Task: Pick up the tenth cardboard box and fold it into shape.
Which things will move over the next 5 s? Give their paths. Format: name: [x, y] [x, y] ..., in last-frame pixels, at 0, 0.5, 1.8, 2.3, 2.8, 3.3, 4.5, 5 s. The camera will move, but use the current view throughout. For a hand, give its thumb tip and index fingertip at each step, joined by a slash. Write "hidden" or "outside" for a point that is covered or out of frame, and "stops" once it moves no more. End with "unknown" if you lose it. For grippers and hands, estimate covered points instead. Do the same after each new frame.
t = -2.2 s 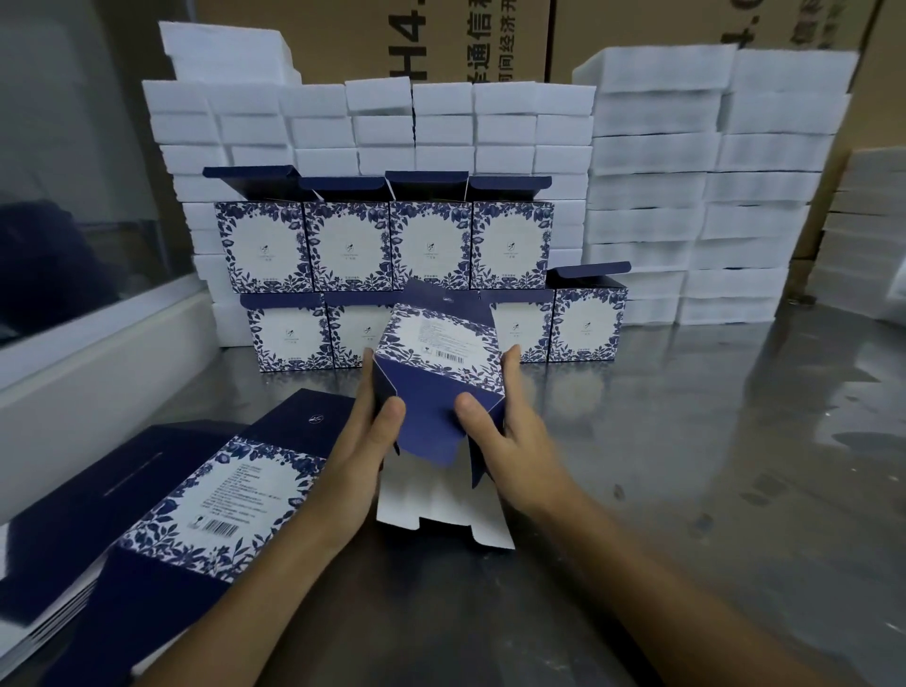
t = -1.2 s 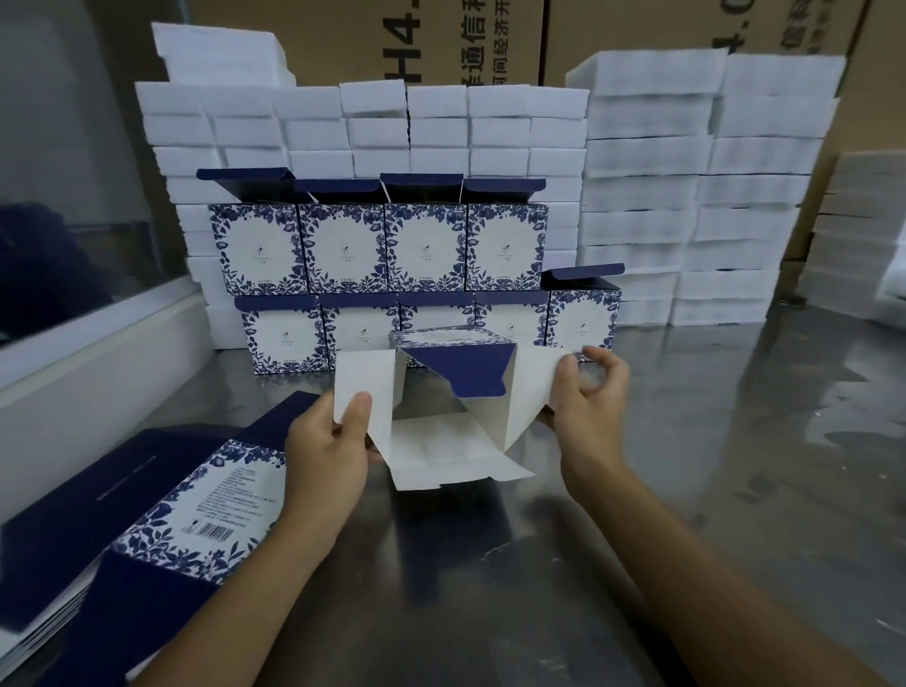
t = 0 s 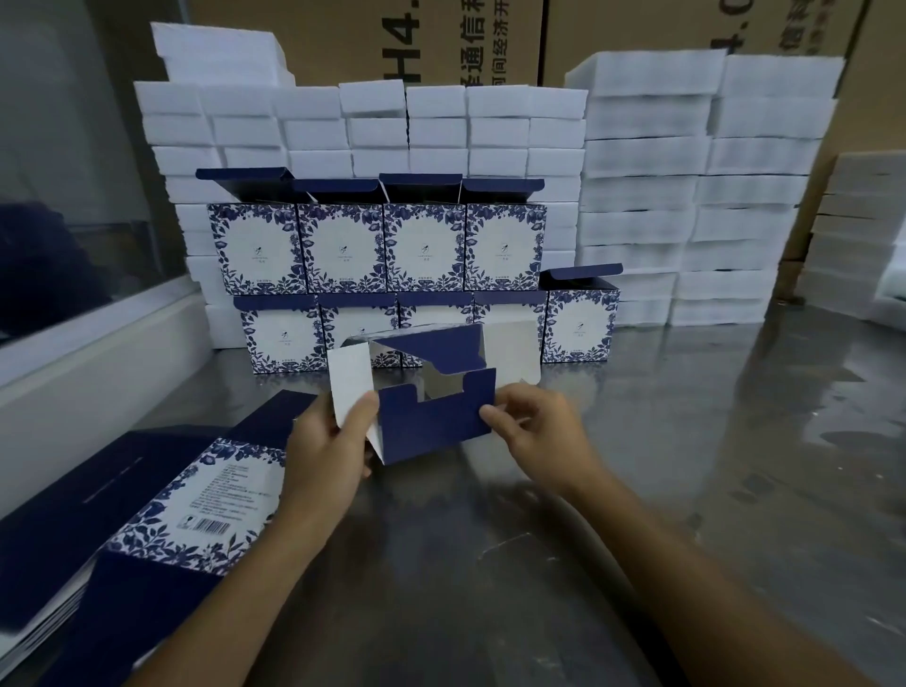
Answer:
navy and white floral cardboard box: [429, 387] [422, 372] [430, 384] [434, 398] [411, 401] [414, 408] [439, 406] [436, 424]
left hand: [364, 392]/[375, 406] [372, 405]/[383, 446] [398, 430]/[407, 447] [406, 435]/[383, 408] [380, 383]/[373, 395] [386, 382]/[372, 404] [367, 390]/[389, 354] [388, 408]/[370, 434]
right hand: [485, 406]/[481, 408] [477, 388]/[501, 389] [508, 406]/[509, 436] [501, 385]/[511, 375] [469, 385]/[464, 361] [471, 387]/[472, 393] [485, 385]/[480, 363] [478, 359]/[483, 406]

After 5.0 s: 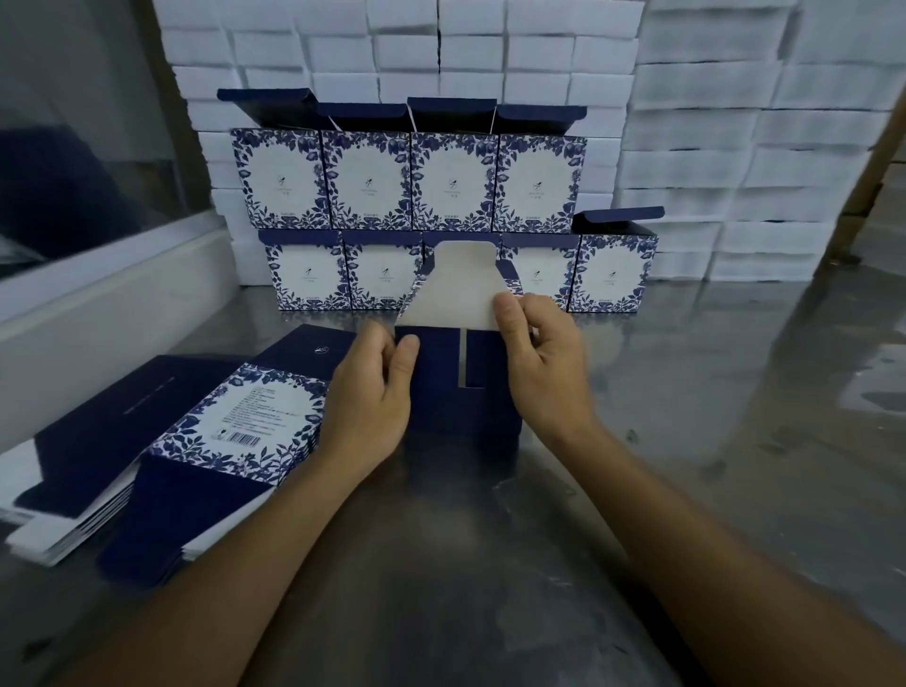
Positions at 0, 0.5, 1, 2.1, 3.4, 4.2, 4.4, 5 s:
navy and white floral cardboard box: [460, 357] [471, 347] [488, 342] [451, 340] [450, 338] [448, 327] [454, 317] [452, 337]
left hand: [412, 338]/[393, 365] [442, 367]/[409, 393] [455, 384]/[427, 405] [416, 331]/[416, 320] [444, 378]/[402, 306] [395, 331]/[396, 335] [397, 361]/[398, 361] [443, 366]/[391, 305]
right hand: [506, 292]/[508, 340] [522, 290]/[520, 336] [539, 289]/[531, 327] [453, 332]/[447, 319] [475, 352]/[495, 306] [484, 331]/[505, 329] [487, 354]/[502, 355] [520, 321]/[511, 383]

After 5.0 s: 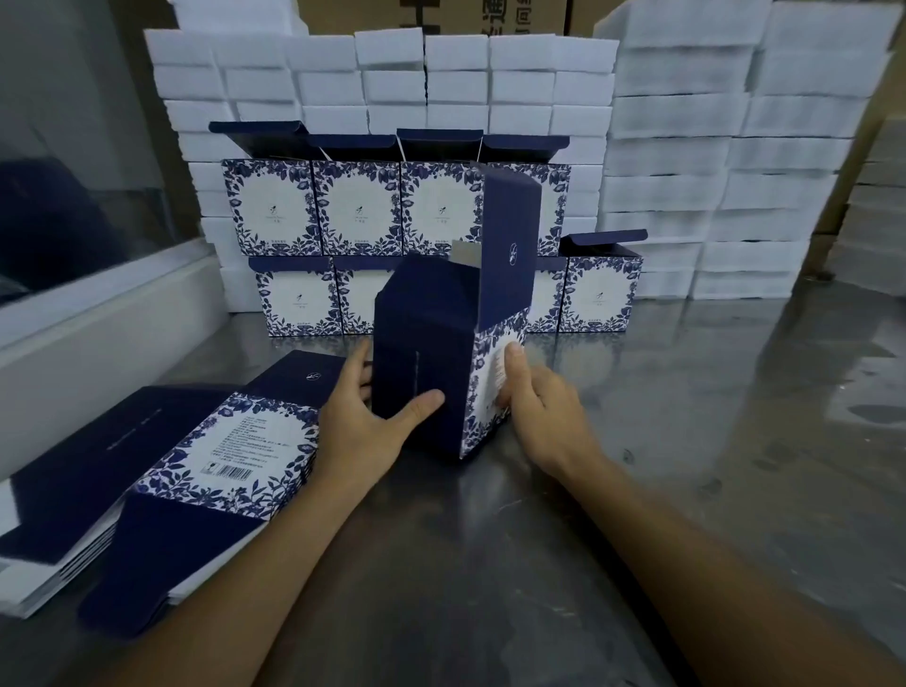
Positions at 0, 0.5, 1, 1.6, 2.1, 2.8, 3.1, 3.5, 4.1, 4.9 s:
navy and white floral cardboard box: [446, 361] [466, 373] [459, 352] [462, 357] [452, 355] [469, 380] [465, 376] [468, 377] [461, 364] [454, 358]
left hand: [438, 390]/[384, 330] [471, 430]/[419, 394] [464, 438]/[423, 359] [457, 444]/[426, 345] [449, 433]/[409, 338] [463, 412]/[405, 300] [481, 424]/[430, 307] [388, 343]/[362, 277] [387, 356]/[352, 386] [374, 361]/[373, 404]
right hand: [514, 344]/[506, 406] [518, 325]/[492, 337] [540, 338]/[546, 378] [506, 354]/[519, 402] [488, 363]/[515, 393] [538, 310]/[504, 329] [529, 292]/[534, 300] [548, 298]/[518, 313] [498, 327]/[520, 315] [453, 358]/[516, 307]

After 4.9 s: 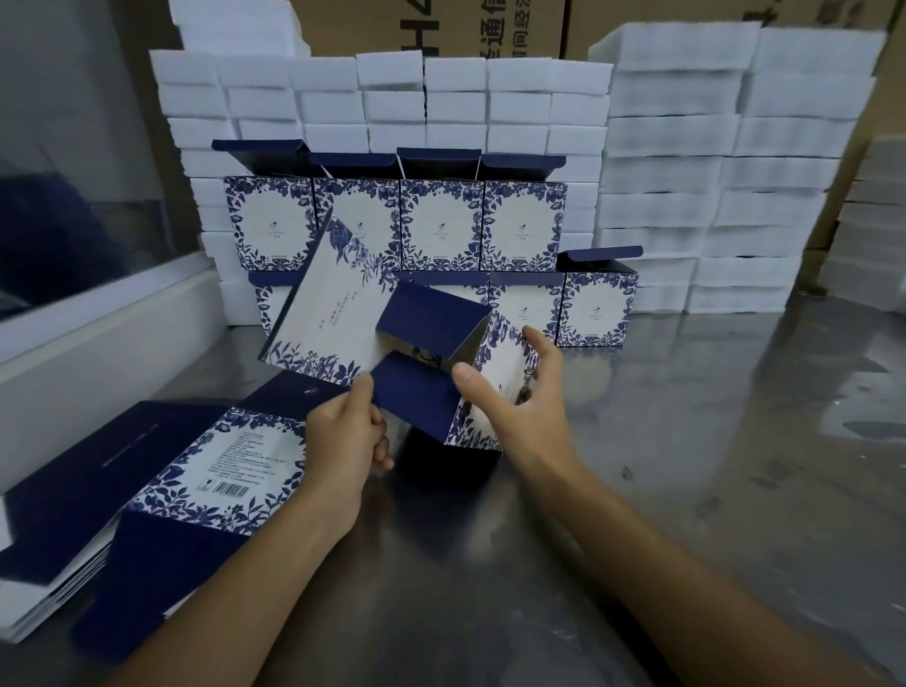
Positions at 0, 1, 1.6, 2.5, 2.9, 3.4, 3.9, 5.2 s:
navy and white floral cardboard box: [453, 375] [467, 371] [452, 389] [466, 400] [459, 401] [457, 398] [455, 396] [435, 386]
left hand: [373, 377]/[372, 421] [427, 377]/[428, 426] [362, 365]/[397, 375] [399, 363]/[403, 347] [407, 371]/[401, 325] [419, 372]/[421, 352] [418, 368]/[418, 353] [396, 389]/[373, 353]
right hand: [452, 376]/[515, 324] [468, 360]/[543, 329] [517, 328]/[472, 357] [540, 328]/[487, 326] [516, 334]/[510, 314] [442, 368]/[433, 358] [471, 361]/[474, 352] [489, 386]/[532, 340]

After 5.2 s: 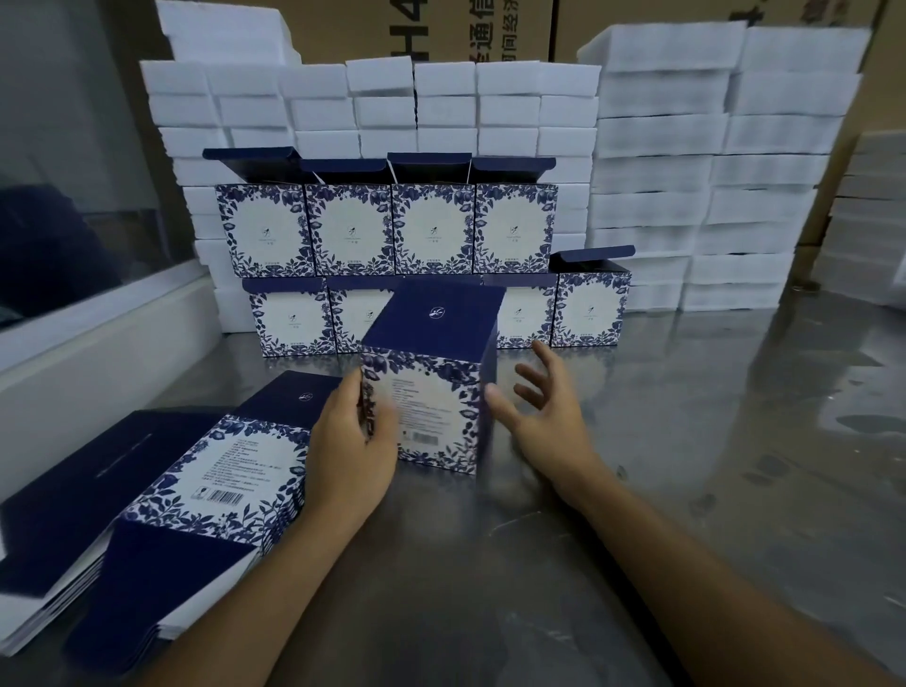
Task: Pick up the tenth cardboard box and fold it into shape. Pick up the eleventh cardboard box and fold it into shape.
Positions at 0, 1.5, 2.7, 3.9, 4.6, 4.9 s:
navy and white floral cardboard box: [429, 390] [432, 410] [444, 405] [637, 252] [598, 226] [593, 224]
left hand: [390, 393]/[366, 358] [379, 364]/[382, 353] [401, 371]/[403, 367] [453, 425]/[442, 429] [456, 396]/[442, 396] [457, 397]/[441, 398]
right hand: [482, 388]/[525, 341] [481, 352]/[494, 353] [470, 365]/[478, 360] [581, 292]/[710, 224] [560, 257]/[609, 209] [532, 324]/[556, 291]

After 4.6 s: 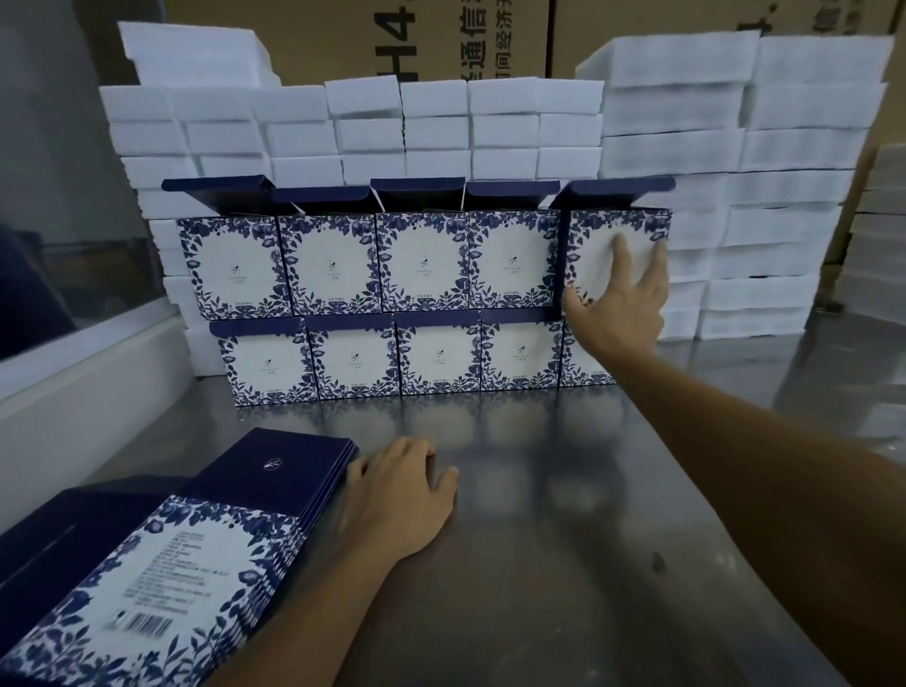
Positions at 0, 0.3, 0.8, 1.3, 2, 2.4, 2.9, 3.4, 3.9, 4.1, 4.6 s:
navy and white floral cardboard box: [99, 578] [99, 578] [99, 578] [104, 584] [103, 585] [90, 591] [88, 596] [63, 575] [282, 456] [353, 467] [453, 519]
left hand: [452, 458]/[436, 456] [453, 459]/[435, 458] [448, 473]/[433, 473] [321, 520]/[235, 490] [303, 495]/[231, 488] [294, 557]/[236, 539] [284, 545]/[239, 553] [254, 503]/[273, 491] [429, 526]/[448, 452] [456, 538]/[479, 472] [345, 466]/[334, 448]
right hand: [568, 290]/[621, 236] [539, 365]/[563, 325] [467, 488]/[480, 480] [508, 478]/[510, 507] [502, 482]/[506, 509] [501, 483]/[504, 508] [503, 484]/[505, 505] [502, 483]/[505, 512] [469, 446]/[434, 472] [495, 452]/[460, 464] [581, 433]/[569, 449]

